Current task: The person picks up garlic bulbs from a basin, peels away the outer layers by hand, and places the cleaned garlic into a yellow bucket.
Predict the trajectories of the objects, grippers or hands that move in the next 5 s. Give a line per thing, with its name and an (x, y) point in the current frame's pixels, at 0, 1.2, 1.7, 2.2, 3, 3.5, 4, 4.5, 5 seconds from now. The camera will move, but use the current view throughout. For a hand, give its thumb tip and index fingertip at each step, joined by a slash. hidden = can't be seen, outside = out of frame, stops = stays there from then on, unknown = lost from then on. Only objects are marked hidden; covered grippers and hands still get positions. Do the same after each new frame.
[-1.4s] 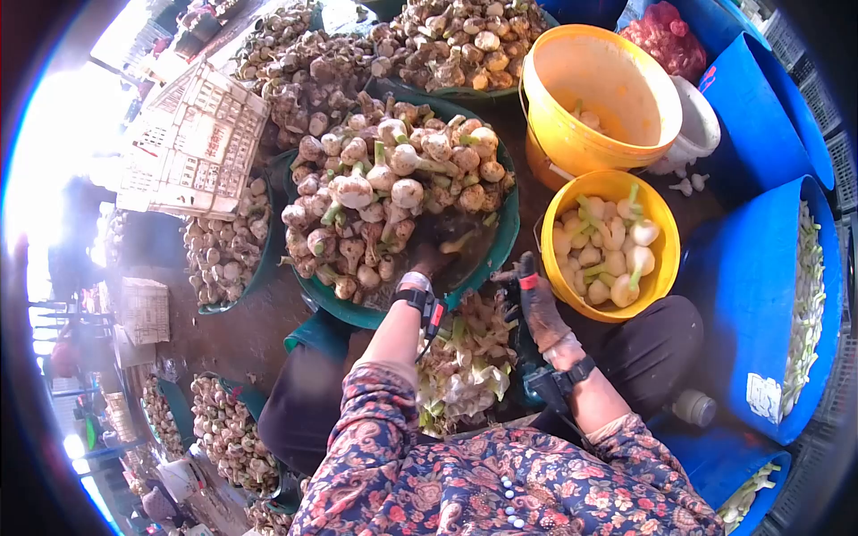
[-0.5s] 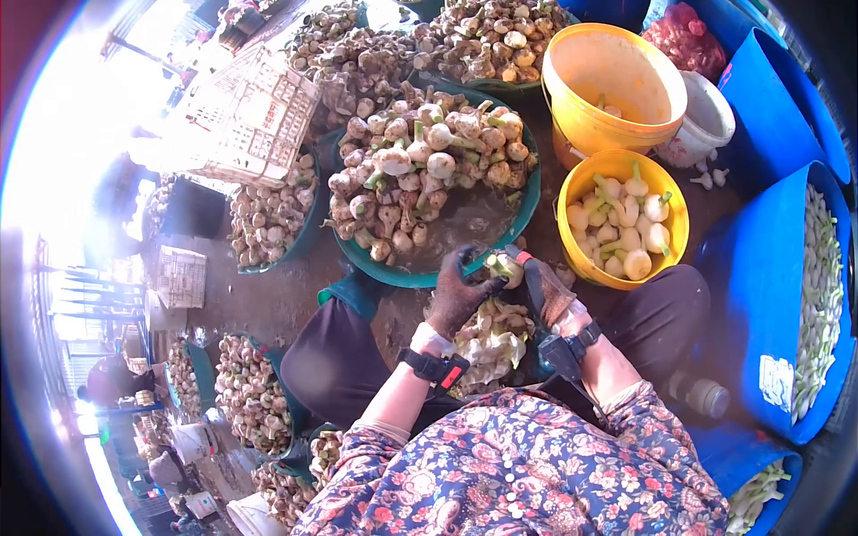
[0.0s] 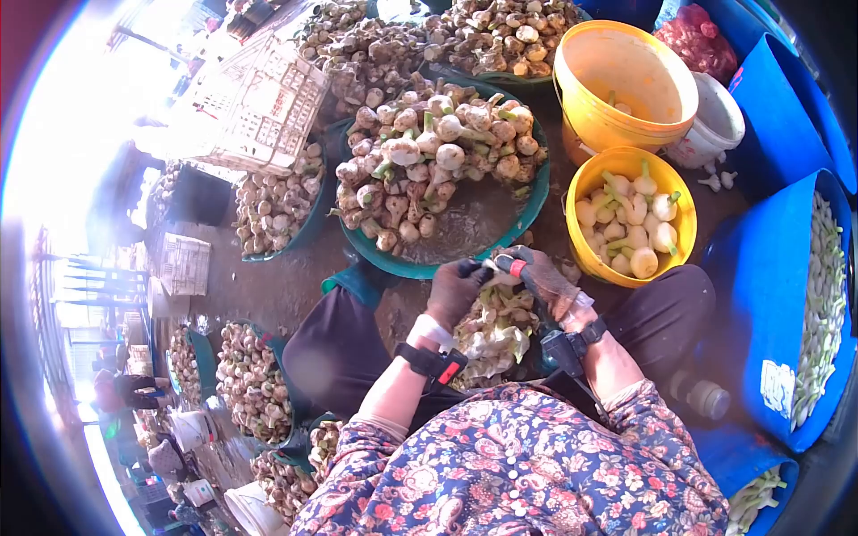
garlic bulb with short green stem: (499, 272) (542, 218) hidden hidden hidden hidden hidden hidden hidden
round garlic bulb with dry stem: (450, 157) (450, 157) (453, 157) (493, 264) (510, 269) (494, 280) (477, 272) (522, 244) (506, 274)
left hand: (486, 274)/(488, 267) (455, 320)/(447, 300) (467, 165)/(448, 146) (506, 283)/(492, 245) (519, 282)/(491, 239) (496, 282)/(495, 272) (462, 269)/(469, 266) (436, 295)/(442, 281) (494, 264)/(495, 254)
right hand: (501, 261)/(494, 258) (572, 204)/(547, 211) (534, 213)/(510, 237) (507, 245)/(512, 259) (522, 251)/(509, 245) (498, 259)/(503, 266) (484, 289)/(477, 269) (543, 236)/(532, 238) (512, 252)/(502, 260)

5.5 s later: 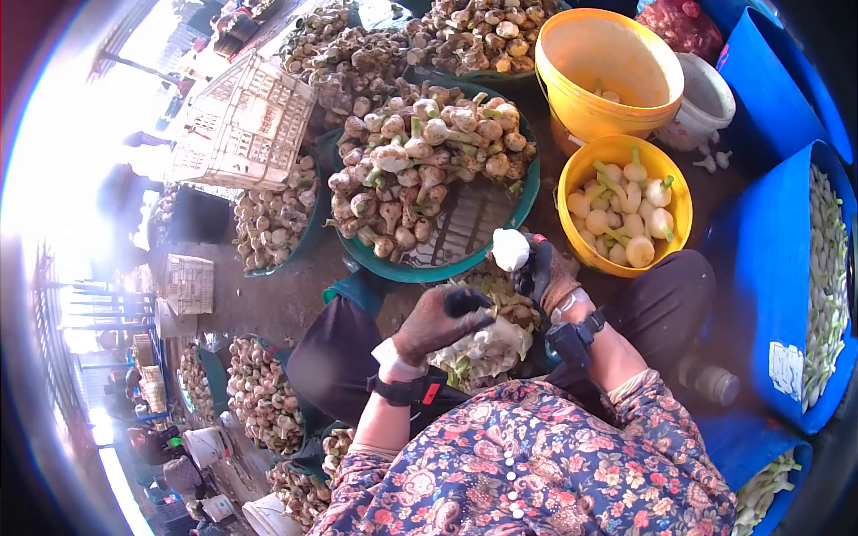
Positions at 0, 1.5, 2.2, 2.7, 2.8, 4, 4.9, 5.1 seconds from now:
large garlic bulb with green stem: (389, 158) (488, 269) (512, 268) (473, 259) (466, 267) (500, 265) hidden hidden
garlic bulb with curved stem: hidden hidden hidden hidden hidden hidden (472, 119) (491, 199)
left hand: (492, 314)/(484, 310) (504, 286)/(483, 246) (499, 282)/(468, 238) (457, 276)/(449, 255) (453, 275)/(450, 257) (435, 284)/(447, 275) (491, 128)/(468, 110) (507, 209)/(489, 182)
right hand: (527, 231)/(509, 238) (500, 249)/(505, 258) (510, 243)/(501, 258) (482, 276)/(471, 239) (482, 286)/(465, 254) (507, 241)/(501, 244) (544, 202)/(522, 226) (527, 211)/(529, 229)

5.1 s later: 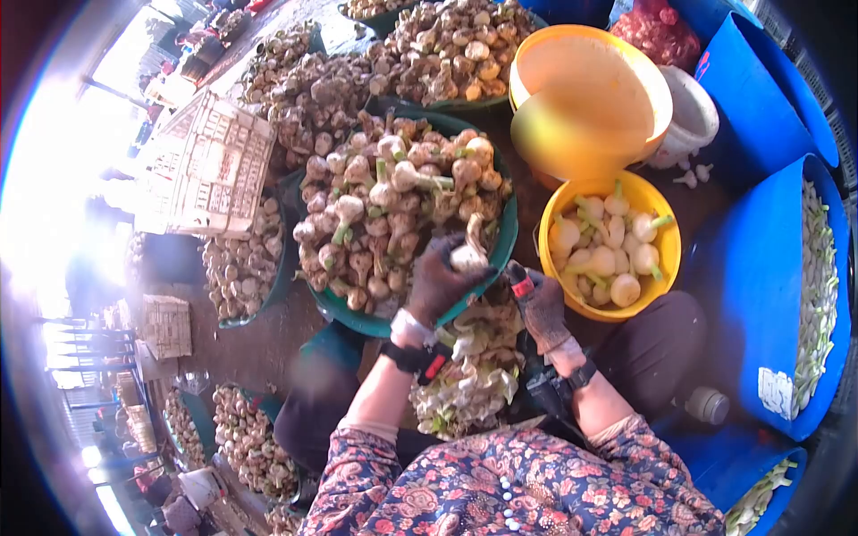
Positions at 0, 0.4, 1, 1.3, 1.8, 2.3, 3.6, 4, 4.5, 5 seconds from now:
garlic bulb with curved stem: (468, 257) (469, 321) (485, 336) (467, 333) (453, 337) (501, 295) (488, 317) (640, 229) (650, 243) (650, 243)
small garlic bulb with stem: hidden hidden hidden hidden hidden hidden hidden hidden (482, 263) (467, 334)
left hand: (487, 269)/(465, 237) (489, 351)/(465, 313) (475, 365)/(471, 334) (463, 351)/(461, 338) (447, 360)/(448, 343) (421, 389)/(423, 374) (488, 339)/(489, 350) (467, 235)/(470, 246) (494, 268)/(487, 264) (487, 353)/(470, 321)
right hand: (508, 272)/(511, 286) (481, 317)/(487, 324) (486, 307)/(471, 336) (475, 325)/(471, 305) (467, 373)/(457, 362) (525, 284)/(518, 295) (499, 301)/(487, 311) (604, 236)/(553, 235) (512, 265)/(518, 286) (487, 323)/(482, 324)

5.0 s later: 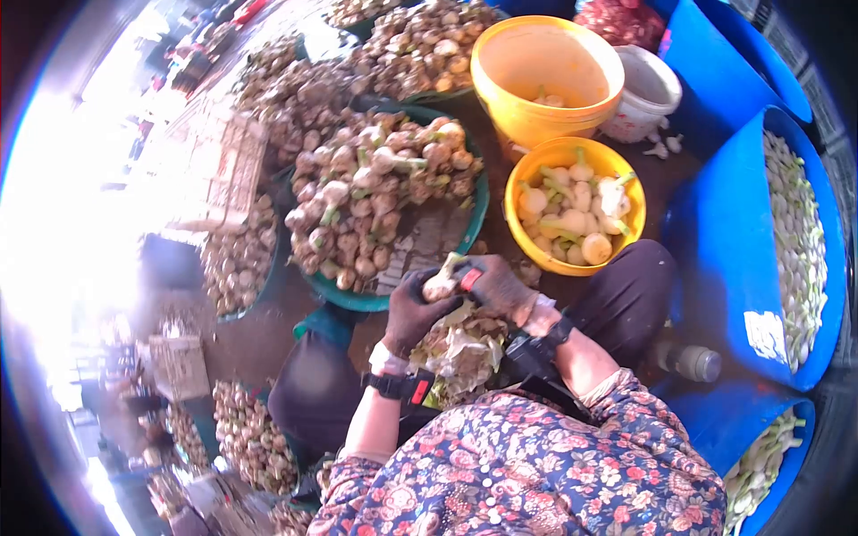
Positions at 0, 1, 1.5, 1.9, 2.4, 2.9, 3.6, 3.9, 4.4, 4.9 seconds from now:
small garlic bulb with stem: (440, 285) (429, 287) (462, 263) (440, 284) (438, 297) (447, 287) (476, 248) hidden hidden hidden
garlic bulb with long green stem: (383, 159) (383, 159) (383, 159) (383, 159) (383, 159) (383, 159) (383, 159) (383, 159) (421, 226) (437, 285)
left hand: (459, 301)/(442, 275) (424, 305)/(417, 287) (454, 366)/(452, 348) (449, 286)/(436, 268) (418, 283)/(436, 279) (436, 306)/(433, 293) (422, 268)/(415, 262) (386, 192)/(355, 178) (433, 229)/(424, 219) (451, 299)/(437, 271)
right hand: (457, 272)/(454, 277) (445, 297)/(427, 274) (480, 242)/(477, 256) (450, 265)/(453, 276) (457, 262)/(447, 260) (451, 267)/(444, 267) (493, 230)/(474, 230) (489, 224)/(465, 244) (463, 238)/(465, 251) (456, 262)/(456, 277)

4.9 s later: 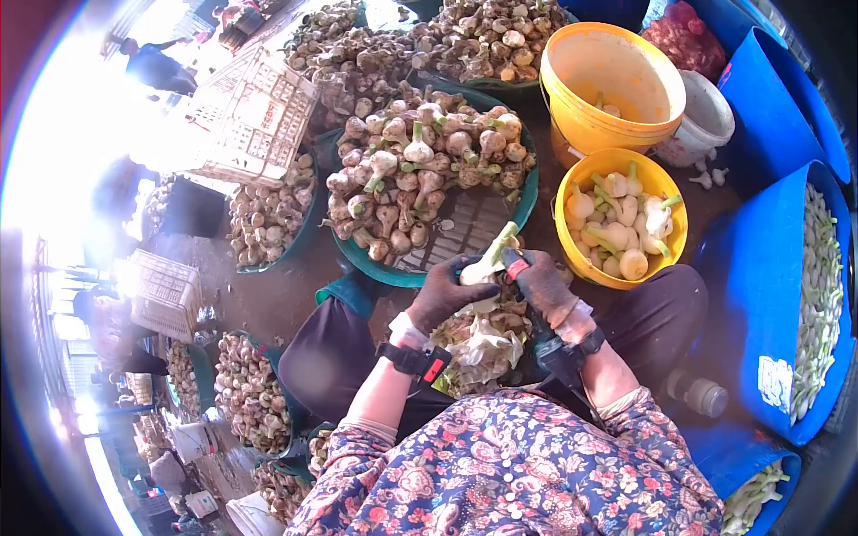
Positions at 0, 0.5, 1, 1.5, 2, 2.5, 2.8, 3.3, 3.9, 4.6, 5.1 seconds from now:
garlic bulb with long green stem: (479, 272) (499, 279) (479, 275) (522, 249) (512, 243) (510, 239) (534, 233) (551, 209) hidden hidden hidden
pinkish garlic bulb with stem: hidden hidden hidden hidden hidden hidden hidden hidden (500, 205) (489, 269) (507, 269)
left hand: (492, 289)/(481, 257) (492, 301)/(489, 262) (472, 300)/(469, 278) (424, 327)/(436, 315) (524, 270)/(505, 274) (505, 253)/(506, 269) (488, 296)/(472, 305) (520, 255)/(516, 240) (506, 185)/(510, 193) (508, 295)/(487, 249) (497, 282)/(480, 248)
right hand: (503, 252)/(499, 267) (508, 244)/(493, 267) (493, 275)/(478, 256) (537, 222)/(524, 233) (532, 225)/(520, 241) (537, 227)/(519, 250) (551, 224)/(528, 229) (583, 204)/(557, 202) (527, 220)/(518, 231) (504, 254)/(505, 261) (508, 240)/(499, 260)

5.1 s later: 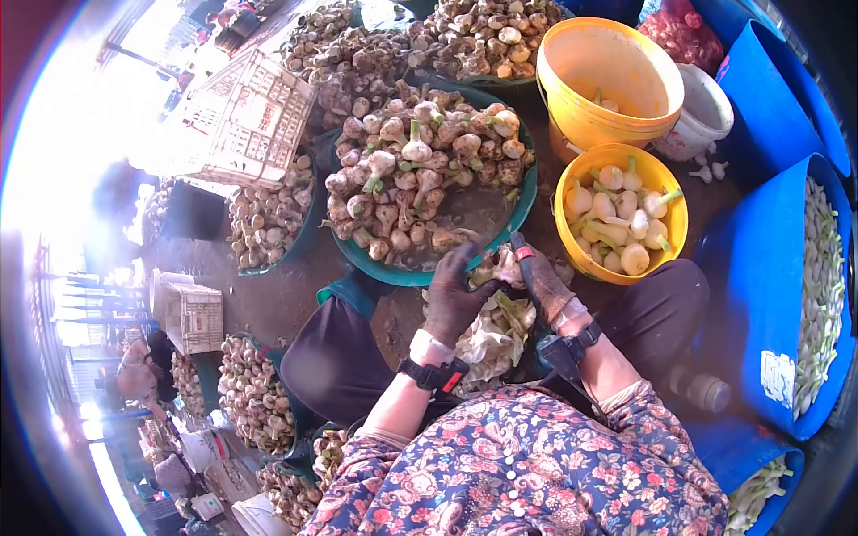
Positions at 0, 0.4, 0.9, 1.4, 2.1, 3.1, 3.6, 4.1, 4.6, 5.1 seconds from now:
pinkish garlic bulb with stem: (507, 267) (480, 269) (506, 251) (509, 252) (531, 230) (640, 176) stops
muddy garlic bulb: (445, 240) (445, 240) (445, 240) (445, 240) (445, 240) (481, 274) (500, 275) (473, 271) (509, 249) (500, 282)
left hand: (497, 280)/(479, 246) (468, 274)/(461, 262) (475, 318)/(484, 318) (502, 275)/(487, 261) (462, 291)/(453, 279) (494, 286)/(476, 253) (490, 283)/(470, 244) (451, 275)/(452, 262) (425, 339)/(440, 318) (468, 286)/(472, 289)
right hand: (507, 237)/(499, 257) (494, 269)/(480, 251) (524, 233)/(515, 246) (535, 225)/(521, 240) (562, 212)/(536, 221) (494, 255)/(502, 264) (500, 257)/(496, 265) (480, 289)/(469, 252) (531, 233)/(515, 238) (493, 273)/(491, 263)

